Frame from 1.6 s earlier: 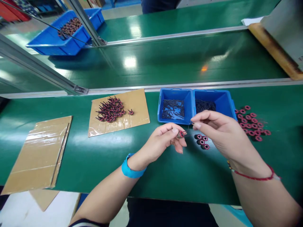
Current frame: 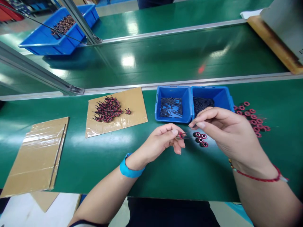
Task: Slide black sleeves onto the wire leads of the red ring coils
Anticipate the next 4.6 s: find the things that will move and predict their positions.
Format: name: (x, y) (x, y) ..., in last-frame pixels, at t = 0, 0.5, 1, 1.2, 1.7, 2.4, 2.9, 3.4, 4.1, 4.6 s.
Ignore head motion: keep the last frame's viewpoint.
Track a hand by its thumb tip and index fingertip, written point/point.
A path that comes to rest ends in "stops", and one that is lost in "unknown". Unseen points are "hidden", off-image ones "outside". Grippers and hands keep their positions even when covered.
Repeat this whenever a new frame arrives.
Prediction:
red ring coil with wire leads: (180, 136) (180, 135) (168, 118) (163, 114) (157, 111) (168, 120) (172, 122) (157, 112) (160, 113) (172, 124)
left hand: (181, 130)/(184, 135) (180, 129)/(184, 135) (167, 119)/(171, 115) (161, 115)/(163, 112) (156, 112)/(157, 110) (171, 124)/(166, 117) (174, 125)/(169, 119) (159, 114)/(157, 109) (162, 116)/(158, 111) (177, 128)/(172, 121)
right hand: (196, 122)/(195, 122) (194, 125)/(192, 124) (173, 108)/(173, 109) (173, 107)/(173, 107) (172, 108)/(171, 107) (182, 109)/(184, 110) (180, 114)/(180, 113) (180, 111)/(177, 108) (178, 106)/(178, 110) (182, 118)/(183, 120)

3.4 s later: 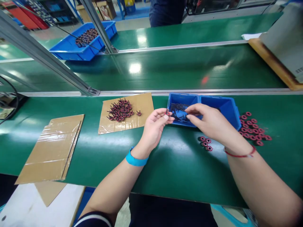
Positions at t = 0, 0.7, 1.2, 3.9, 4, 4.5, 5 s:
red ring coil with wire leads: (168, 114) (171, 116) (181, 125) hidden hidden hidden hidden
red ring coil with wire leads: (202, 139) (202, 139) (202, 139) (202, 139) (202, 139) (203, 140) (189, 130)
left hand: (170, 116)/(167, 112) (172, 117)/(169, 113) (186, 129)/(181, 123) (159, 137)/(158, 130) (168, 145)/(168, 139) (200, 144)/(202, 141) (189, 132)/(185, 128)
right hand: (187, 115)/(184, 113) (185, 111)/(185, 115) (190, 120)/(191, 122) (201, 118)/(201, 122) (201, 117)/(200, 120) (202, 118)/(197, 119) (201, 114)/(198, 115)

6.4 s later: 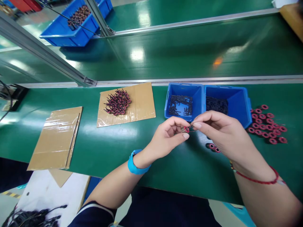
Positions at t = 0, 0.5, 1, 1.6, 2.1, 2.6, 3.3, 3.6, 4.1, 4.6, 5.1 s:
red ring coil with wire leads: (185, 130) (183, 128) (183, 128) (183, 126) (183, 125) (181, 125) (185, 126) (185, 128) (174, 117) (160, 111) (169, 115)
thin black sleeves: (192, 125) (191, 124) (188, 123) (188, 121) (195, 118) (186, 126) (189, 123) (191, 121) hidden hidden hidden
left hand: (192, 136)/(189, 128) (186, 133)/(186, 125) (188, 133)/(187, 125) (188, 131)/(184, 119) (188, 130)/(182, 121) (186, 129)/(180, 123) (188, 128)/(184, 123) (186, 127)/(190, 124) (171, 116)/(176, 115) (158, 108)/(161, 107) (170, 115)/(172, 113)
right hand: (192, 123)/(193, 125) (194, 122)/(192, 119) (191, 123)/(189, 127) (191, 122)/(186, 121) (197, 119)/(193, 120) (186, 126)/(186, 129) (192, 122)/(191, 126) (193, 121)/(191, 120) (185, 105)/(182, 105) (177, 109)/(177, 110) (185, 105)/(186, 107)

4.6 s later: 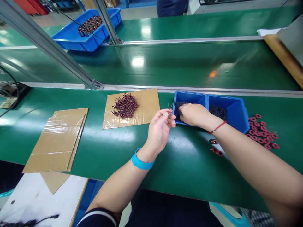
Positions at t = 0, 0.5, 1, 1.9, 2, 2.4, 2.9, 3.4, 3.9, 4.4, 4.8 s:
red ring coil with wire leads: (169, 115) (179, 119) (185, 121) (184, 121) (184, 120) (184, 123) (184, 122) (184, 123) (185, 124) (188, 126) (190, 127)
thin black sleeves: hidden (190, 110) (187, 117) (189, 118) (190, 117) (197, 117) (198, 118) (198, 117) (194, 120) (196, 120) (192, 118)
left hand: (167, 112)/(171, 112) (180, 119)/(181, 117) (186, 122)/(187, 119) (186, 124)/(186, 117) (185, 123)/(185, 117) (183, 122)/(185, 120) (183, 122)/(186, 120) (183, 122)/(186, 120) (185, 123)/(187, 120) (187, 124)/(190, 123) (188, 125)/(191, 126)
right hand: (182, 114)/(181, 115) (191, 111)/(192, 112) (193, 117)/(190, 121) (190, 119)/(191, 121) (191, 118)/(192, 120) (205, 117)/(199, 121) (206, 118)/(201, 123) (205, 118)/(201, 121) (203, 119)/(200, 122) (202, 119)/(195, 117) (199, 115)/(196, 115)

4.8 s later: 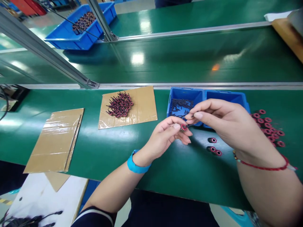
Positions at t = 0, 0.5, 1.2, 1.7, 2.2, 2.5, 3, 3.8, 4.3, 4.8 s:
red ring coil with wire leads: (183, 127) (184, 127) (184, 128) (174, 116) (171, 114) (174, 117) (179, 121) (180, 123) (173, 116) (144, 108)
left hand: (181, 124)/(185, 125) (181, 124)/(186, 125) (182, 125)/(186, 125) (174, 117)/(176, 112) (172, 115)/(169, 114) (176, 118)/(173, 116) (182, 124)/(178, 120) (185, 125)/(179, 121) (179, 120)/(177, 112) (145, 110)/(145, 108)
right hand: (193, 113)/(190, 114) (190, 114)/(188, 114) (191, 117)/(188, 121) (184, 114)/(183, 115) (184, 111)/(184, 115) (187, 119)/(185, 122) (194, 108)/(197, 110) (187, 121)/(183, 118) (202, 105)/(198, 99) (208, 111)/(208, 115)

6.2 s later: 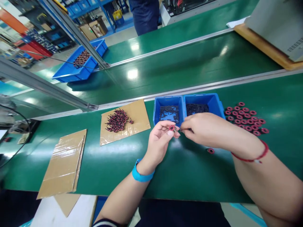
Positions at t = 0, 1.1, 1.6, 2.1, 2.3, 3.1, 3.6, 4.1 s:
red ring coil with wire leads: (172, 129) (165, 125) (162, 125) (164, 126) (164, 126) (164, 128) (166, 130) (164, 127)
left hand: (174, 131)/(174, 125) (170, 127)/(169, 122) (163, 122)/(168, 120) (164, 122)/(169, 125) (165, 123)/(169, 125) (165, 122)/(171, 126) (166, 122)/(170, 130) (165, 122)/(171, 122)
right hand: (185, 127)/(186, 135) (168, 121)/(169, 122) (172, 117)/(172, 115) (167, 122)/(166, 125) (168, 123)/(168, 124) (169, 121)/(170, 120) (168, 126)/(169, 128) (177, 112)/(177, 114)

